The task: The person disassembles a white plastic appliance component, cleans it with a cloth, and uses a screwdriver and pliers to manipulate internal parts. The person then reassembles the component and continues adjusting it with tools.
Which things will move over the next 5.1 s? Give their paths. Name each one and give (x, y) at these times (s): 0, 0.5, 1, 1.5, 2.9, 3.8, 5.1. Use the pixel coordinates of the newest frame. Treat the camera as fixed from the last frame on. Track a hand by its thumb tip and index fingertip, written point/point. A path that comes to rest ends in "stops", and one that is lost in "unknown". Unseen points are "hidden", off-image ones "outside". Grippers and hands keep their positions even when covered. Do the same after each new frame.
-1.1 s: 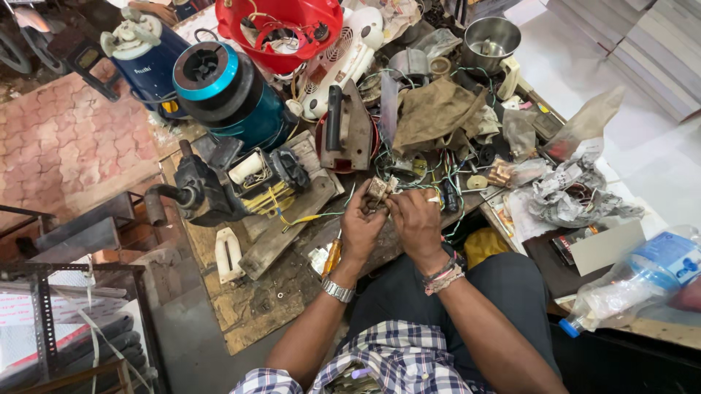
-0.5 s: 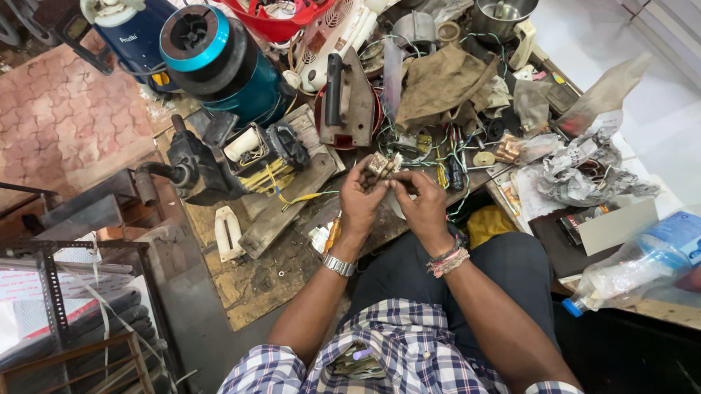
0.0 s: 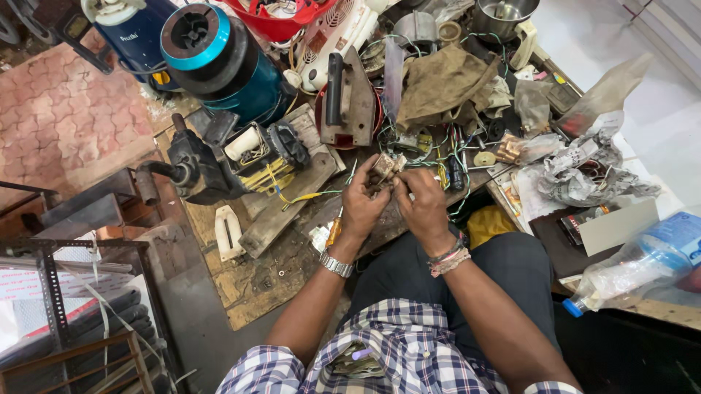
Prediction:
white slotted plate with attached metal fitting: (384, 171) (389, 172) (387, 169) (386, 168) (389, 169) (391, 174) (371, 191)
left hand: (391, 186)/(377, 154) (393, 186)/(379, 155) (392, 185)/(377, 154) (393, 183)/(377, 152) (395, 188)/(380, 156) (399, 189)/(382, 158) (350, 186)/(333, 166)
right hand: (396, 181)/(399, 175) (397, 182)/(400, 176) (396, 183)/(400, 177) (402, 181)/(407, 176) (398, 182)/(402, 179) (407, 176)/(410, 171) (402, 199)/(410, 181)

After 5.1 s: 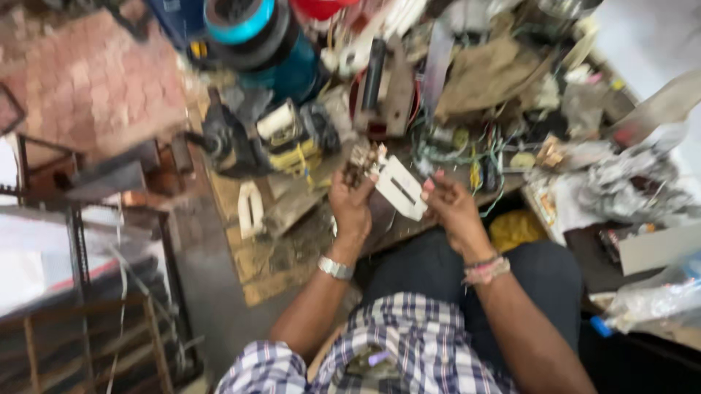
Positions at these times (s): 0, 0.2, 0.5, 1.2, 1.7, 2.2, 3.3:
white slotted plate with attached metal fitting: (394, 184) (376, 188) (369, 197) (357, 190) (343, 175) (341, 187) (362, 210)
orange-handled screwdriver: (355, 220) (355, 220) (355, 220) (349, 237) (410, 202) (416, 170) (401, 166)
left hand: (374, 176)/(358, 154) (344, 187)/(327, 167) (315, 196)/(314, 189) (301, 195)/(306, 189) (288, 195)/(294, 184) (298, 216)/(301, 200) (336, 227)/(326, 223)
right hand: (426, 195)/(434, 178) (416, 197)/(420, 181) (420, 192)/(416, 187) (356, 233)/(347, 228) (414, 216)/(396, 192) (423, 207)/(415, 181) (385, 200)/(388, 180)

